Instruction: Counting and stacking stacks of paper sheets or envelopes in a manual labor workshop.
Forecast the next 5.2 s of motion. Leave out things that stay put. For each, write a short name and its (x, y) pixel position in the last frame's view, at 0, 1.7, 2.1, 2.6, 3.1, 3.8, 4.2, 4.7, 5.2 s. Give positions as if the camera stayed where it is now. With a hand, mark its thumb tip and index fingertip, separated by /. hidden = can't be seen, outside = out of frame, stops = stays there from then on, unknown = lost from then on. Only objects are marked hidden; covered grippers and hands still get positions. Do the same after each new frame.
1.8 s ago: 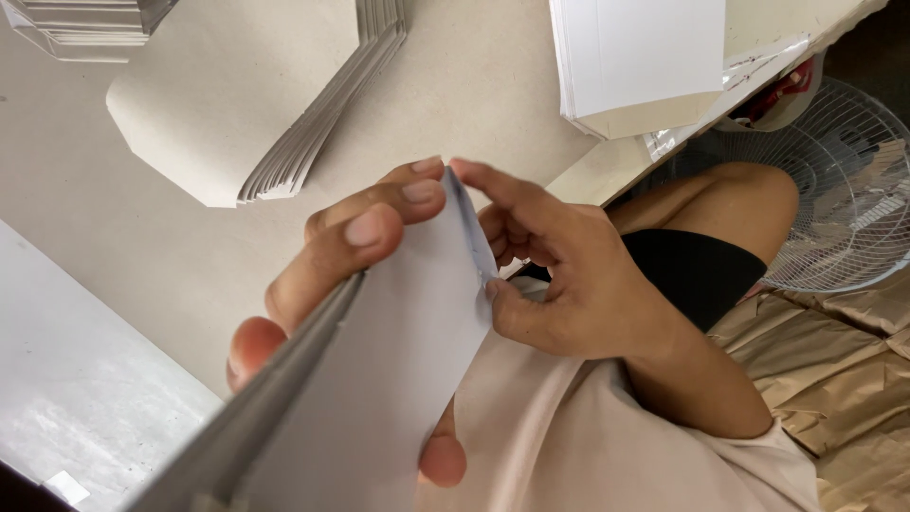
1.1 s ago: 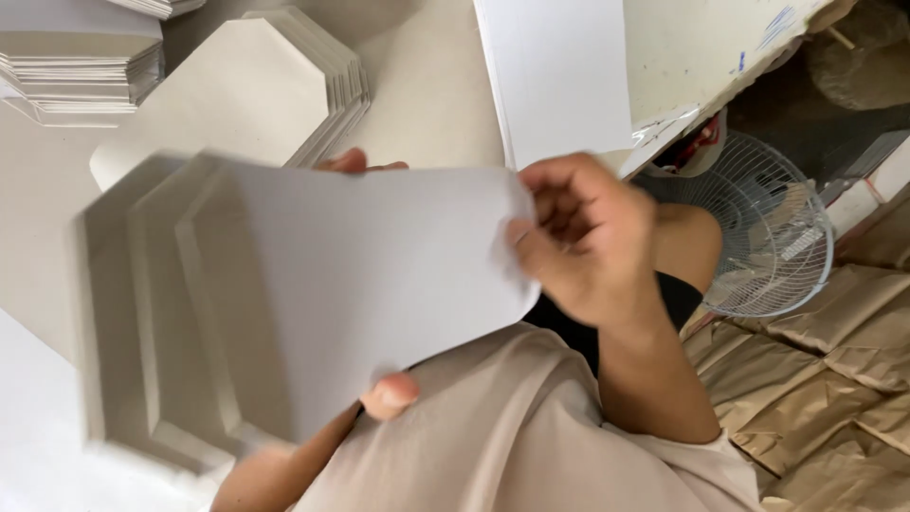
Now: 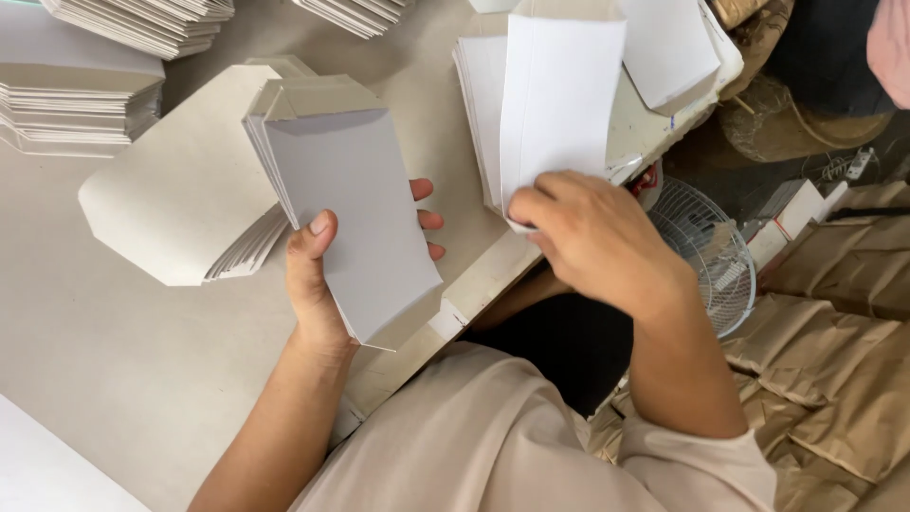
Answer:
bunch of white envelopes: (348, 213) (417, 230) (391, 187) (422, 230) (426, 229) (422, 244) (422, 243) (426, 250) (417, 242)
white envelope with open flaps: (668, 50) (341, 231) outside outside stops
white envelope: hidden hidden (493, 137) (554, 122) (448, 222) hidden hidden hidden hidden
white envelope: hidden hidden hidden hidden (541, 118) (541, 127) (435, 242) hidden hidden
white envelope: hidden hidden hidden hidden hidden hidden (534, 132) (531, 140) (428, 241)
left hand: (325, 223)/(397, 168) (399, 216)/(430, 193) (410, 235)/(441, 198) (401, 211)/(455, 202) (389, 234)/(472, 208) (372, 227)/(460, 204) (400, 257)/(468, 219) (405, 237)/(468, 224) (387, 237)/(452, 204)
right hand: (537, 224)/(528, 212) (374, 169)/(348, 155) outside (559, 239)/(550, 207) (459, 306)/(450, 270) (555, 244)/(549, 230) (461, 347)/(457, 320) (541, 250)/(532, 219) (468, 364)/(463, 345)

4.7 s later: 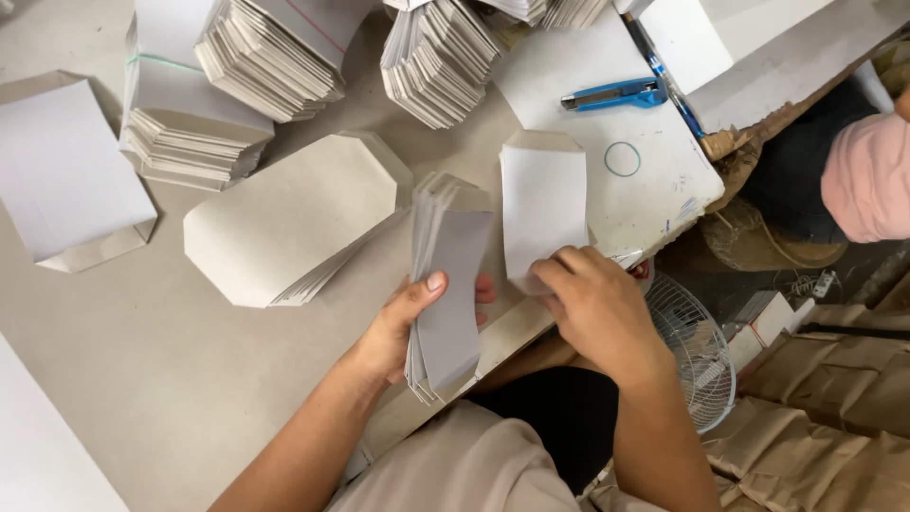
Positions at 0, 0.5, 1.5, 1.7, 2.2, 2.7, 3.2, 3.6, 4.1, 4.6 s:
bunch of white envelopes: (446, 289) (441, 280) (463, 343) (462, 345) (446, 298) (466, 331) (442, 279) (460, 333) (447, 290) (441, 281)
white envelope: (545, 206) (451, 280) hidden hidden hidden hidden hidden hidden hidden hidden
white envelope: hidden (550, 193) (550, 193) (550, 193) (585, 200) (490, 320) hidden hidden hidden hidden
white envelope: hidden hidden hidden hidden hidden (545, 178) (594, 189) (479, 326) hidden hidden
white envelope: hidden hidden hidden hidden hidden hidden hidden (543, 182) (546, 203) (547, 206)
left hand: (435, 274)/(482, 271) (422, 272)/(471, 251) (478, 359)/(506, 340) (481, 356)/(504, 346) (440, 280)/(477, 276) (460, 338)/(499, 309) (433, 266)/(475, 261) (449, 331)/(493, 293) (432, 271)/(481, 267) (418, 266)/(477, 254)
right hand: (545, 300)/(540, 273) (476, 396)/(475, 376) (538, 271)/(529, 244) (538, 267)/(538, 250) (545, 293)/(536, 280) (529, 279)/(547, 249) (546, 293)/(542, 277) (511, 302)/(530, 274) (548, 292)/(537, 266) (540, 296)/(539, 281)

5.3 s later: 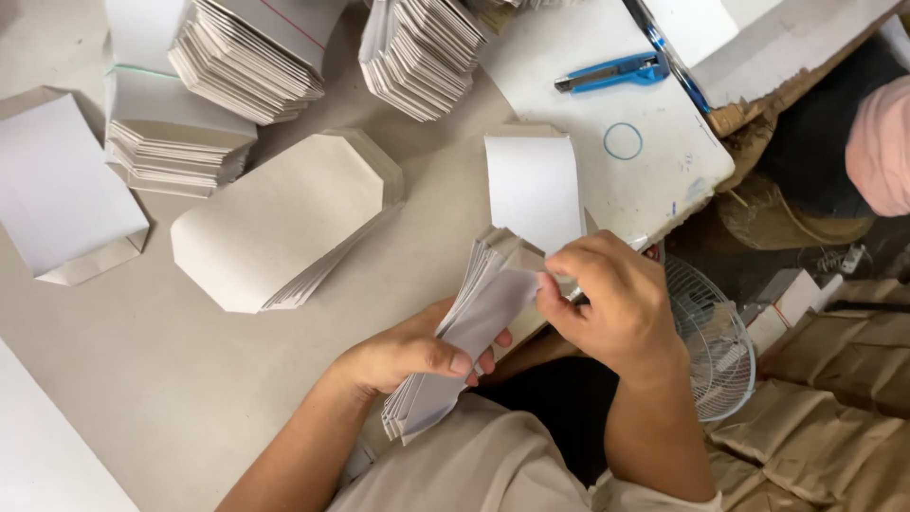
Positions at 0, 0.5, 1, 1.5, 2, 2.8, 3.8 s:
bunch of white envelopes: (462, 330) (435, 288) (462, 326) (411, 269) (476, 323) (441, 278) (433, 274)
white envelope: (533, 189) (534, 207) (486, 314) hidden hidden hidden hidden
white envelope: hidden hidden (518, 175) (554, 181) (498, 314) hidden hidden
white envelope: hidden hidden hidden hidden (538, 184) (570, 210) hidden
left hand: (458, 358)/(506, 306) (427, 284)/(467, 256) (464, 354)/(500, 297) (399, 271)/(452, 241) (477, 356)/(512, 287) (431, 277)/(471, 250) (427, 279)/(462, 236)
right hand: (537, 271)/(558, 253) (541, 304)/(534, 289) (537, 269)/(560, 257) (523, 280)/(506, 266) (564, 262)/(590, 234) (532, 310)/(538, 297) (546, 289)/(541, 276)

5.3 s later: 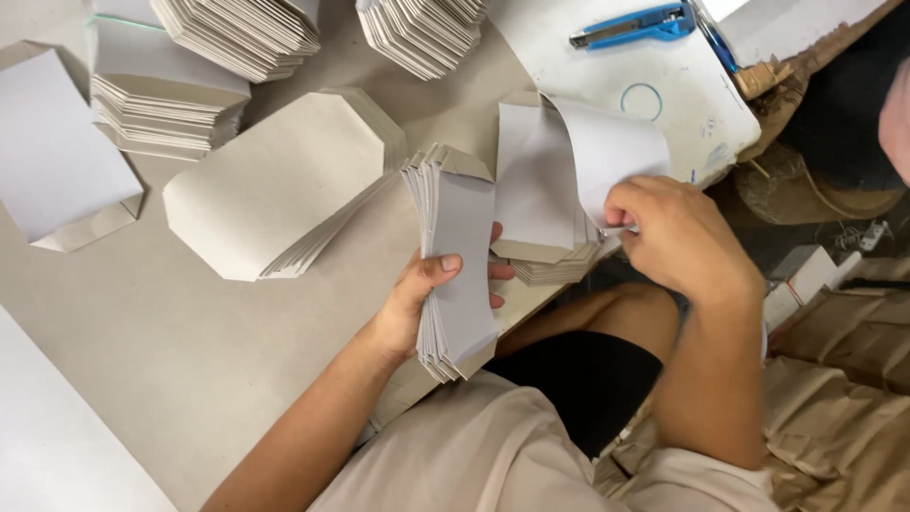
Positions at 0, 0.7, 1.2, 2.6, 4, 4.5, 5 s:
bunch of white envelopes: (455, 263) (452, 267) (453, 271) (459, 295) (435, 254) (462, 273) (483, 322)
white envelope: (611, 159) (537, 175) (538, 180) (473, 295) hidden hidden hidden
white envelope: hidden hidden hidden (537, 166) (558, 186) (478, 266) hidden
left hand: (452, 263)/(486, 221) (446, 267)/(481, 240) (447, 267)/(481, 238) (450, 278)/(508, 277) (402, 256)/(469, 206) (459, 298)/(501, 247) (502, 345)/(530, 282)
right hand: (620, 229)/(619, 217) (560, 124)/(555, 87) (553, 132)/(549, 97) (517, 227)/(496, 195) (549, 286)/(541, 274) (488, 327)/(490, 288) (555, 241)/(542, 217)

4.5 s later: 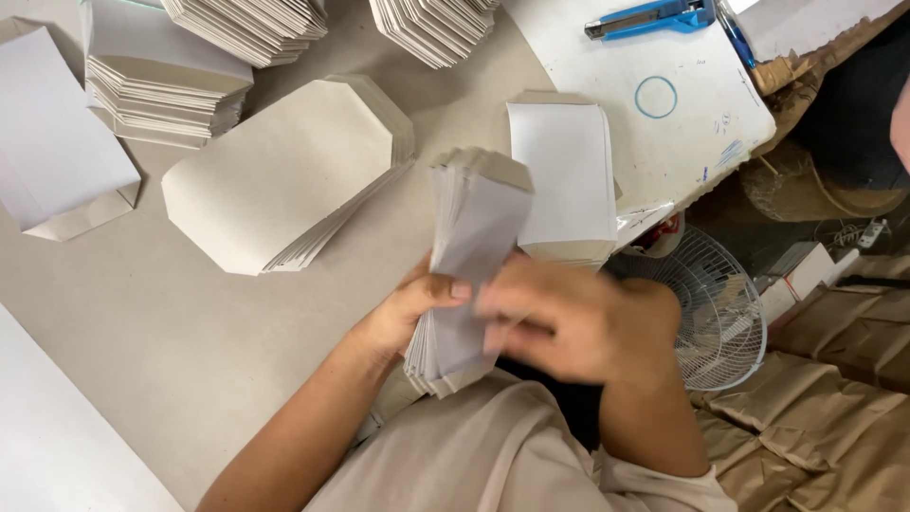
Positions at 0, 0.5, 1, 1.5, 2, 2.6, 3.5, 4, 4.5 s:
bunch of white envelopes: (466, 270) (486, 321) (487, 316) (450, 259) (459, 261) (476, 319) (468, 282) (450, 264) (483, 297)
white envelope: (562, 174) (562, 174) (562, 174) (569, 184) (474, 257) hidden hidden hidden hidden
white envelope: hidden hidden hidden hidden (561, 179) (561, 179) (566, 184) (495, 241) hidden
left hand: (463, 297)/(506, 243) (506, 346)/(534, 280) (492, 322)/(523, 277) (438, 250)/(490, 228) (450, 264)/(497, 231) (493, 343)/(526, 279) (471, 280)/(503, 246) (451, 258)/(491, 233) (488, 342)/(529, 252)
right hand: (492, 327)/(496, 288) (563, 239)/(552, 214) (570, 218)/(565, 208) (557, 278)/(551, 250) (504, 358)/(498, 337) (565, 259)/(543, 206) (571, 275)/(563, 226) (519, 346)/(527, 333) (580, 234)/(604, 189)

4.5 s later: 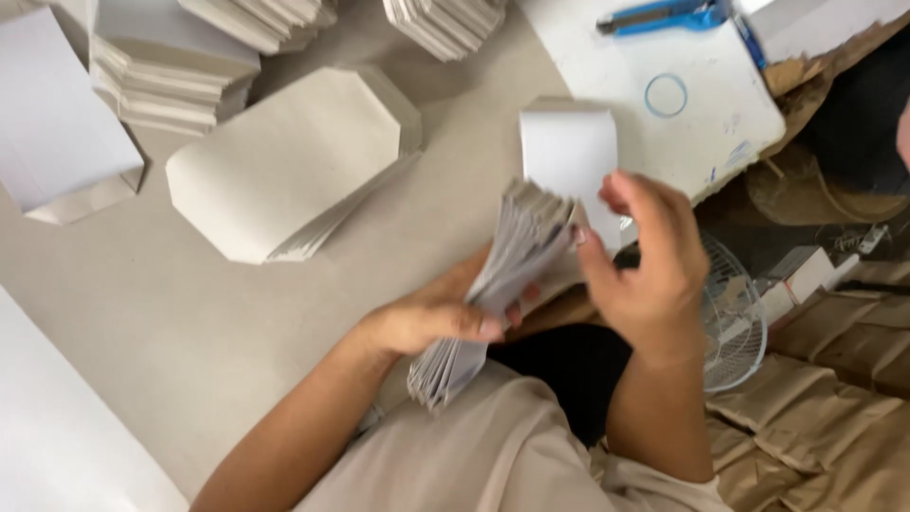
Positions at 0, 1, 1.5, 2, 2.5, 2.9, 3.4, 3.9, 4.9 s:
bunch of white envelopes: (491, 292) (487, 304) (489, 313) (462, 253) (483, 284) (491, 318) (460, 261) (480, 270) (461, 260)
white envelope: hidden (579, 166) (579, 166) (604, 180) (502, 277) hidden hidden hidden hidden
white envelope: hidden hidden hidden hidden (577, 167) (577, 167) (572, 200) (507, 255) hidden
left hand: (496, 337)/(537, 247) (484, 339)/(537, 266) (498, 336)/(532, 265) (453, 252)/(498, 228) (477, 300)/(515, 243) (505, 339)/(538, 278) (460, 255)/(501, 235) (473, 280)/(506, 231) (465, 261)/(489, 226)
right hand: (592, 230)/(620, 183) (586, 229)/(593, 182) (584, 231)/(580, 198) (577, 288)/(566, 268) (548, 282)/(567, 240) (587, 239)/(588, 223) (573, 297)/(567, 269) (506, 391)/(505, 363) (585, 294)/(566, 263)

